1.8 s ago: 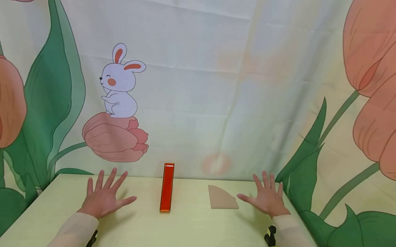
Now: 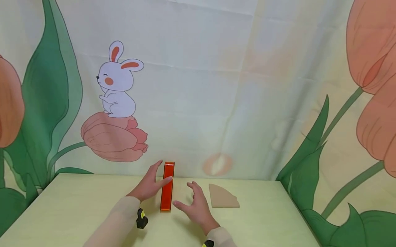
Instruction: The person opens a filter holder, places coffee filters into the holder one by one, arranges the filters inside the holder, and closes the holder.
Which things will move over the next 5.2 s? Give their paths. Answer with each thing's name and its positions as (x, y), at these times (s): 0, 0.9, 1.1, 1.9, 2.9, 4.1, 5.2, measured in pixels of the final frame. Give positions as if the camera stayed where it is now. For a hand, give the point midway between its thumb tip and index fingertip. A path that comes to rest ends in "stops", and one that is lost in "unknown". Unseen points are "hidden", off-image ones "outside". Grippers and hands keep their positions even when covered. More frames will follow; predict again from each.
orange filter holder with translucent hinged lid: (167, 187) (168, 187) (168, 186) (168, 185) (167, 190) (161, 211) (155, 214)
left hand: (166, 164) (170, 162) (170, 161) (172, 163) (165, 173) (156, 198) (152, 202)
right hand: (178, 184) (165, 184) (164, 184) (164, 186) (168, 190) (167, 205) (163, 209)

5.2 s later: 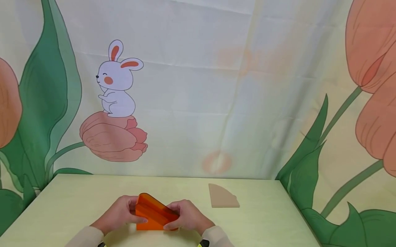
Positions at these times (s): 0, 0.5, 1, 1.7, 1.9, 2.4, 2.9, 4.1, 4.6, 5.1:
orange filter holder with translucent hinged lid: (155, 214) (154, 215) (154, 217) (156, 216) (157, 216) (159, 217) (161, 218) stops
right hand: (162, 209) (158, 204) (142, 190) (159, 188) (166, 185) (178, 185) (188, 189) (198, 193) (215, 177) (216, 180)

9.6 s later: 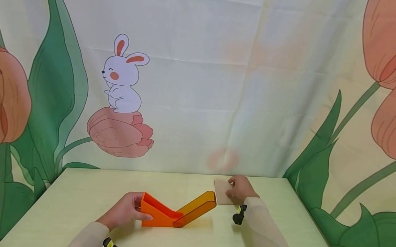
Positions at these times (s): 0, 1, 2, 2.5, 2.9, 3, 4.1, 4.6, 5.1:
brown paper coffee filter: (224, 192) (226, 191) (227, 185) (222, 179) (214, 177) (213, 177) (182, 185) (170, 194) (161, 200)
right hand: (219, 180) (221, 182) (223, 176) (218, 171) (211, 170) (210, 170) (184, 178) (172, 185) (165, 191)

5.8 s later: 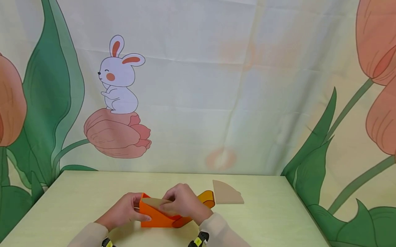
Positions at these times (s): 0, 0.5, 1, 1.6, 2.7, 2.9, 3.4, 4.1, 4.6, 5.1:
right hand: (160, 198) (158, 204) (158, 207) (160, 203) (184, 177) (193, 173) (212, 174) (220, 181) stops

